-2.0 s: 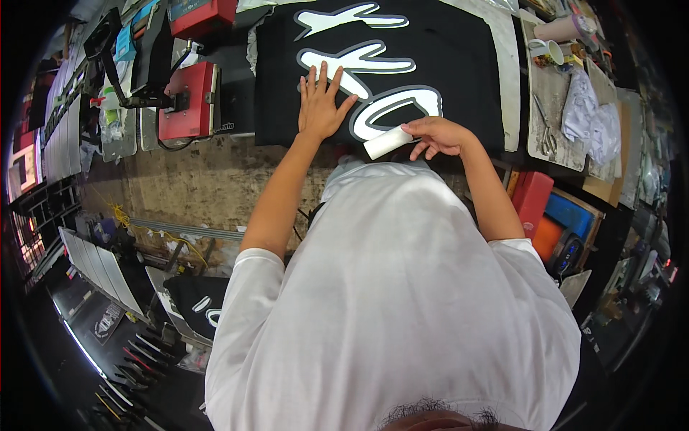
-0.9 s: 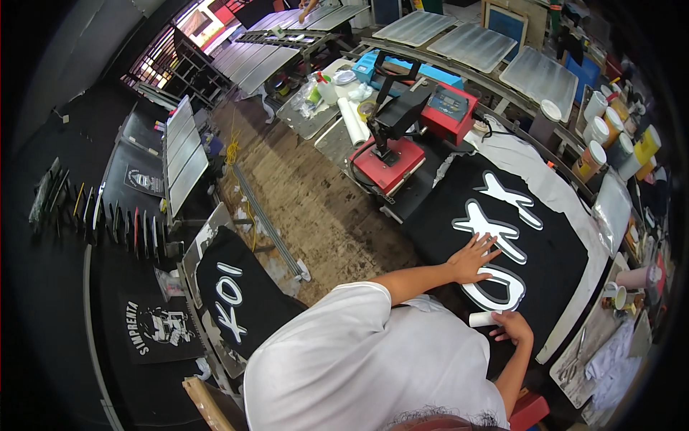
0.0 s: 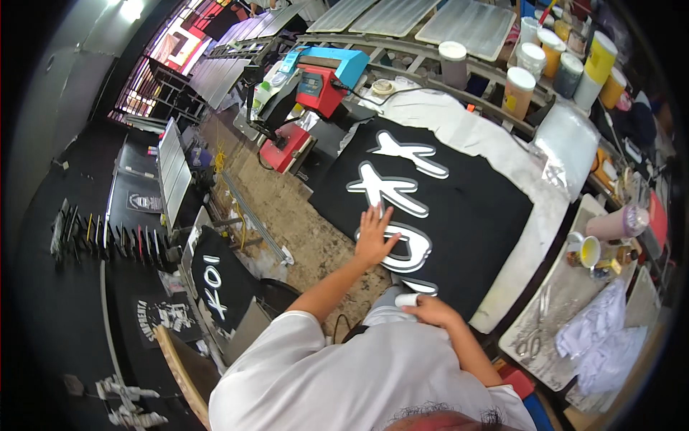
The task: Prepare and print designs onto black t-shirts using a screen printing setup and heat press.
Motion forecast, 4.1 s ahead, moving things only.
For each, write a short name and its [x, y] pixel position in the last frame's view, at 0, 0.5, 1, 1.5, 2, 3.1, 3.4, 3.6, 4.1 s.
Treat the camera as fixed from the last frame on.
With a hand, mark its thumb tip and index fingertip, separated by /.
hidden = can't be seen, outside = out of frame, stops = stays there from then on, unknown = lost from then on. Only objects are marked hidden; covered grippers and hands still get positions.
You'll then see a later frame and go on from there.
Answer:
white lint roll: [408, 301] [402, 290] [415, 306] [416, 264] [407, 257] [420, 240] [443, 256] [460, 268] [430, 245]
left hand: [399, 233]/[389, 206] [400, 242]/[383, 219] [403, 247]/[378, 226] [395, 247]/[376, 229] [397, 251]/[376, 231] [402, 249]/[381, 229] [404, 245]/[380, 228] [404, 244]/[381, 228] [397, 249]/[372, 235]
right hand: [404, 307]/[414, 307] [411, 289]/[408, 288] [415, 301]/[419, 306] [422, 250]/[421, 260] [411, 245]/[413, 254] [418, 223]/[422, 233] [440, 239]/[448, 247] [457, 256]/[465, 261] [441, 251]/[432, 245]

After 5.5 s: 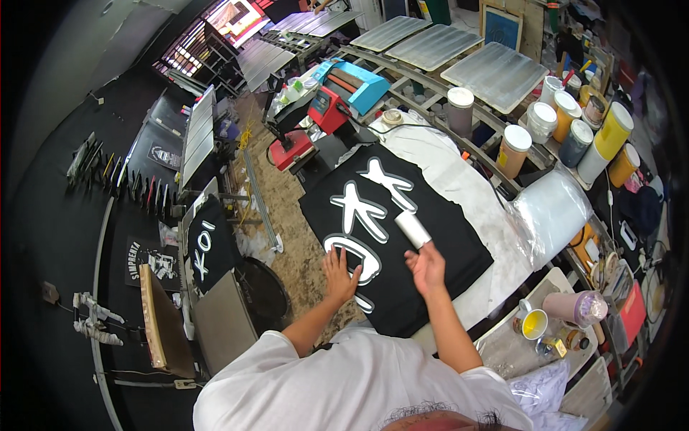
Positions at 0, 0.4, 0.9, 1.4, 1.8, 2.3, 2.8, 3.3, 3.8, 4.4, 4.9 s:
white lint roll: [413, 230] [423, 238] [393, 245] [411, 222] [416, 224] [398, 237] [389, 237] [416, 219] [372, 259] [377, 308] [455, 320]
left hand: [361, 264]/[342, 245] [380, 278]/[372, 254] unknown
right hand: [426, 242]/[420, 236] [435, 245]/[428, 241] [410, 246]/[401, 243] [428, 228]/[415, 223] [431, 222]/[417, 219] [415, 237]/[402, 234] [410, 244]/[396, 239] [433, 222]/[420, 218] [393, 252]/[384, 252] [382, 303]/[385, 304] [440, 323]/[463, 321]

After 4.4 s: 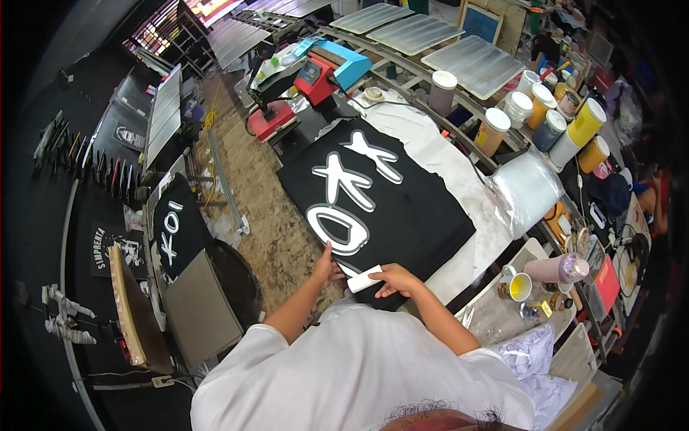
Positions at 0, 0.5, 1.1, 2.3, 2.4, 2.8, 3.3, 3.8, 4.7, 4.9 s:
white lint roll: [365, 279] [448, 284] [444, 291] [450, 288] stops
black shirt with white KOI print: [368, 220] [368, 220] [368, 220] [368, 220] [368, 220] [368, 220] [373, 224] [373, 226] [363, 214] [353, 214]
left hand: [328, 239]/[341, 249] [346, 236]/[328, 218] unknown
right hand: [370, 273]/[371, 276] [435, 287]/[453, 286] [432, 295]/[450, 294] [385, 270]/[399, 243] [381, 272]/[396, 245] [391, 268]/[405, 254] [361, 305]/[384, 310] [353, 302]/[368, 308] [371, 277]/[374, 279] [371, 274]/[372, 263]

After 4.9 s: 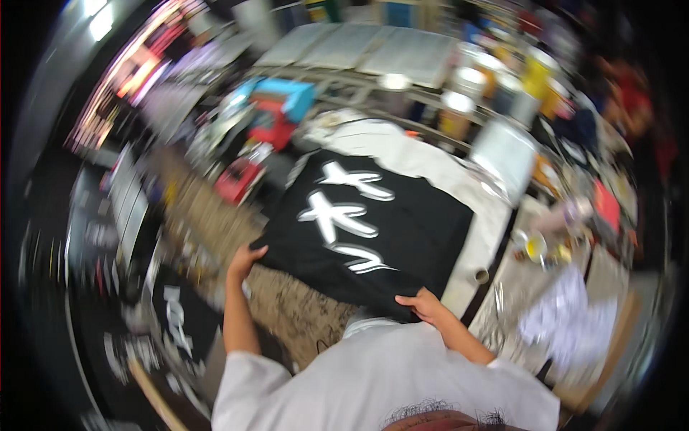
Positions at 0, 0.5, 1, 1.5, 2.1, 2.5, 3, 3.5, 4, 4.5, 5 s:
black shirt with white KOI print: [355, 246] [363, 251] [364, 252] [363, 251] [356, 257] [333, 256] [270, 136] [275, 145] [284, 141] [302, 132] [343, 133]
left hand: [265, 245]/[265, 242] [266, 267]/[265, 267] [273, 268]/[274, 264] [281, 269]/[281, 269] [217, 250]/[224, 247] [130, 239]/[134, 229] [110, 194]/[117, 184] [96, 180]/[101, 170] [93, 181]/[94, 173] [112, 206]/[107, 189] [141, 233]/[132, 214]
right hand: [397, 295]/[392, 284] [395, 295]/[392, 287] [395, 295]/[392, 287] [395, 294]/[393, 288] [392, 309]/[389, 298] [456, 183]/[439, 176] outside/[372, 14] outside outside outside outside

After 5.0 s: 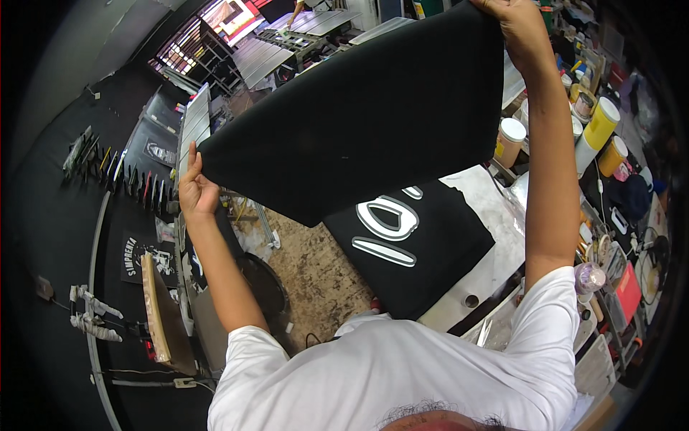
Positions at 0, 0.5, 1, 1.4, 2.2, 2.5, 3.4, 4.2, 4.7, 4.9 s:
black shirt with white KOI print: [361, 119] [358, 119] [353, 128] [346, 136] [356, 140] [364, 129] [352, 134] [371, 158] [393, 190] [401, 185]
left hand: [195, 153]/[193, 138] [191, 158]/[183, 145] [169, 168]/[165, 160] [163, 175]/[157, 167] [183, 162]/[170, 152] [187, 164]/[177, 151] [188, 167]/[181, 162] [203, 154]/[200, 149] [247, 122]/[247, 116] [271, 110]/[269, 104]
right hand: outside [483, 4]/outside [491, 13]/outside [490, 21]/outside [493, 29]/[488, 4] [499, 25]/[496, 3] [504, 50]/[508, 44] [505, 93]/[511, 86] [516, 174]/[527, 166] [511, 182]/[520, 174]

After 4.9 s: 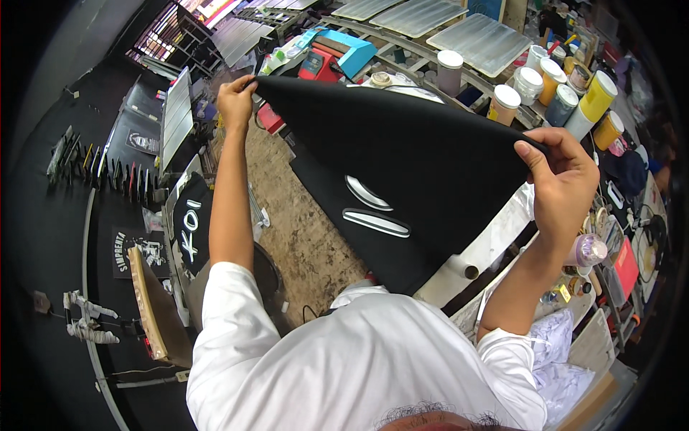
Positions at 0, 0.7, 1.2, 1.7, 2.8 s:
black shirt with white KOI print: [393, 151] [363, 188] [388, 128] [376, 188] [377, 187]
left hand: [251, 81]/[249, 75] [254, 72]/[262, 69] [284, 69]/[285, 66] [313, 163]/[312, 161] [361, 209]/[360, 180]
right hand: [517, 143]/[527, 135] [502, 205]/[512, 199] [492, 242]/[498, 231] [401, 288]/[401, 283] [373, 232]/[397, 215]

